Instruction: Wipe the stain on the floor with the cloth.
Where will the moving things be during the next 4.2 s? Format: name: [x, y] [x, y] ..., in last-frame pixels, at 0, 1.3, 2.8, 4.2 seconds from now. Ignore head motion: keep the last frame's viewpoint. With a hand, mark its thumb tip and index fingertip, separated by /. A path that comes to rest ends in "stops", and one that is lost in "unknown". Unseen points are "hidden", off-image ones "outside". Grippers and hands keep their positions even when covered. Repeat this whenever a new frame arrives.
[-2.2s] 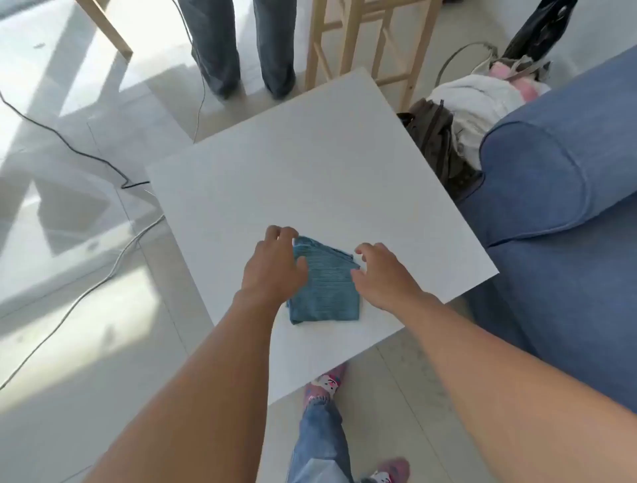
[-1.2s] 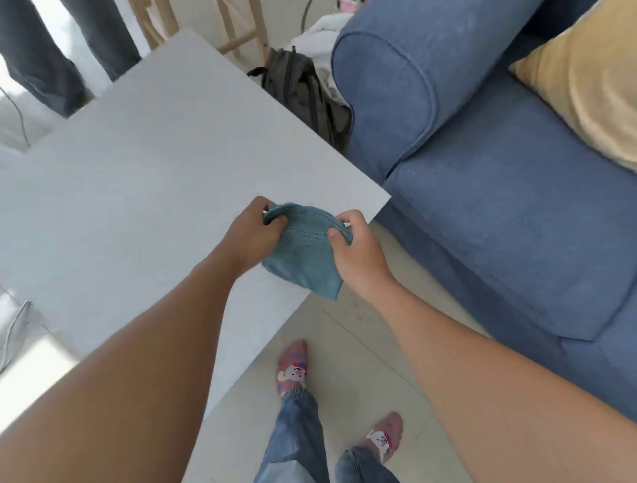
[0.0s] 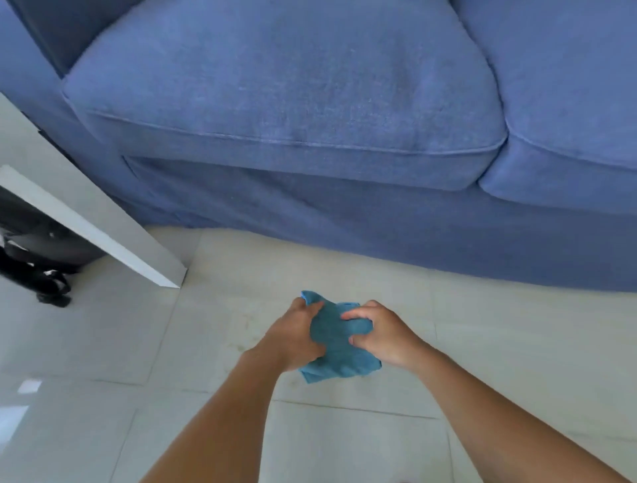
teal folded cloth: [336, 339] [355, 336] [352, 351] [337, 348]
left hand: [321, 343]/[322, 298] [248, 391]/[204, 342] [248, 393]/[200, 345] [247, 392]/[200, 345]
right hand: [349, 338]/[339, 317] [334, 348]/[340, 314] [329, 360]/[340, 330] [314, 366]/[317, 331]

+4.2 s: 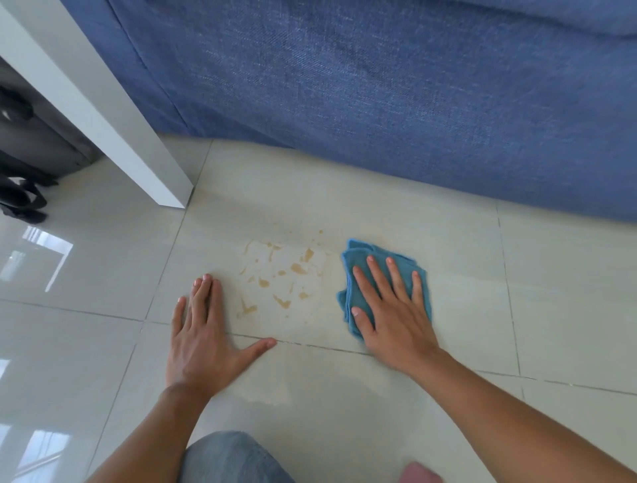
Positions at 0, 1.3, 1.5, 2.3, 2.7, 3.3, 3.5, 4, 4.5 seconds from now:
teal folded cloth: [384, 291] [339, 247] [342, 275] [288, 241] [316, 237] [281, 259] [311, 259] [313, 279] [272, 272]
left hand: [275, 336]/[211, 278] [257, 338]/[192, 285] [256, 339]/[193, 286] [257, 336]/[196, 286] [258, 338]/[195, 286] [256, 339]/[196, 288] stops
right hand: [358, 309]/[361, 268] [313, 262]/[320, 219] [324, 291]/[320, 246] [291, 249]/[254, 225] [321, 242]/[285, 218] [286, 267]/[248, 243] [303, 279]/[282, 236] [290, 312]/[282, 253] [235, 304]/[246, 243]

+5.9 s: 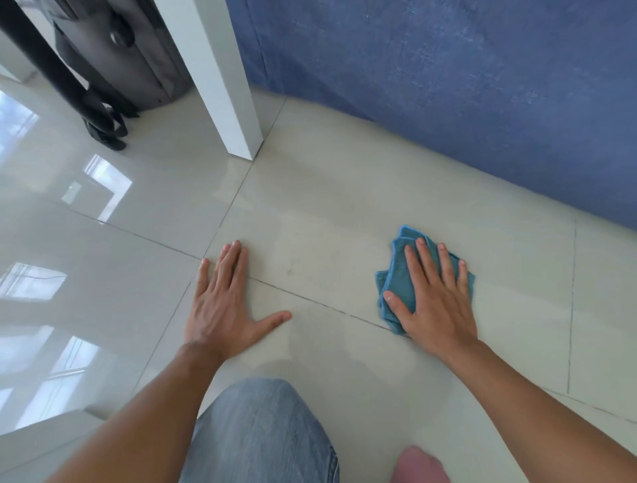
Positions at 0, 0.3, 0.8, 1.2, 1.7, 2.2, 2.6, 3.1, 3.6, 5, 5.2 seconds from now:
teal folded cloth: [424, 281] [358, 261] [326, 226] [347, 259] [328, 226] [428, 254] [354, 265] [412, 226] [374, 276] [332, 258] [323, 233]
right hand: [389, 292]/[411, 248] [326, 286]/[332, 232] [292, 238]/[314, 196] [314, 279]/[326, 230] [298, 238]/[306, 199] [398, 258]/[419, 224] [321, 282]/[332, 238] [382, 229]/[404, 197] [341, 296]/[350, 249] [302, 278]/[305, 230] [295, 247]/[303, 207]

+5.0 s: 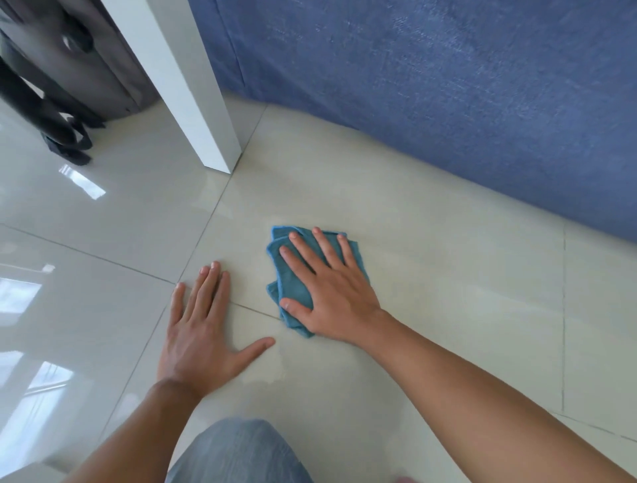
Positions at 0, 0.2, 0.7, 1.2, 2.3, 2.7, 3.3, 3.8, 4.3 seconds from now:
teal folded cloth: [317, 278] [308, 251] [434, 277] [318, 275] [414, 268] [320, 294] [390, 278] [381, 321] [379, 308]
left hand: [272, 336]/[222, 273] [272, 335]/[223, 273] [272, 336]/[224, 272] [273, 337]/[225, 273] [272, 337]/[220, 272] [272, 341]/[217, 271] [271, 339]/[219, 271] [286, 335]/[235, 270] [293, 333]/[252, 268]
right hand: [286, 301]/[288, 249] [278, 268]/[285, 223] [401, 277]/[427, 242] [284, 292]/[285, 244] [383, 270]/[391, 235] [308, 315]/[274, 300] [364, 290]/[371, 250] [343, 331]/[363, 284] [346, 320]/[356, 272]

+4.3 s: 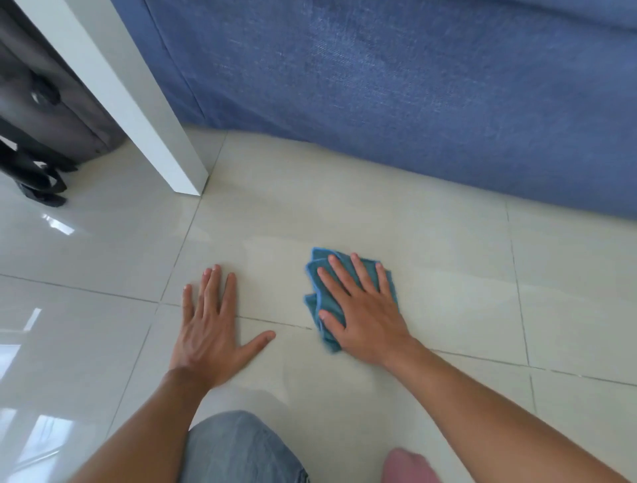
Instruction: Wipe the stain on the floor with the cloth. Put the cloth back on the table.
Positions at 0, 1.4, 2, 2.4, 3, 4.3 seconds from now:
teal folded cloth: [350, 297] [321, 261] [341, 275] [380, 210] hidden hidden
left hand: [273, 331]/[230, 278] [283, 278]/[272, 260] [313, 255]/[309, 253] [346, 179]/[353, 177] unknown
right hand: [322, 312]/[327, 268] [347, 248]/[347, 226] [359, 253]/[352, 255] [419, 179]/[415, 179] unknown

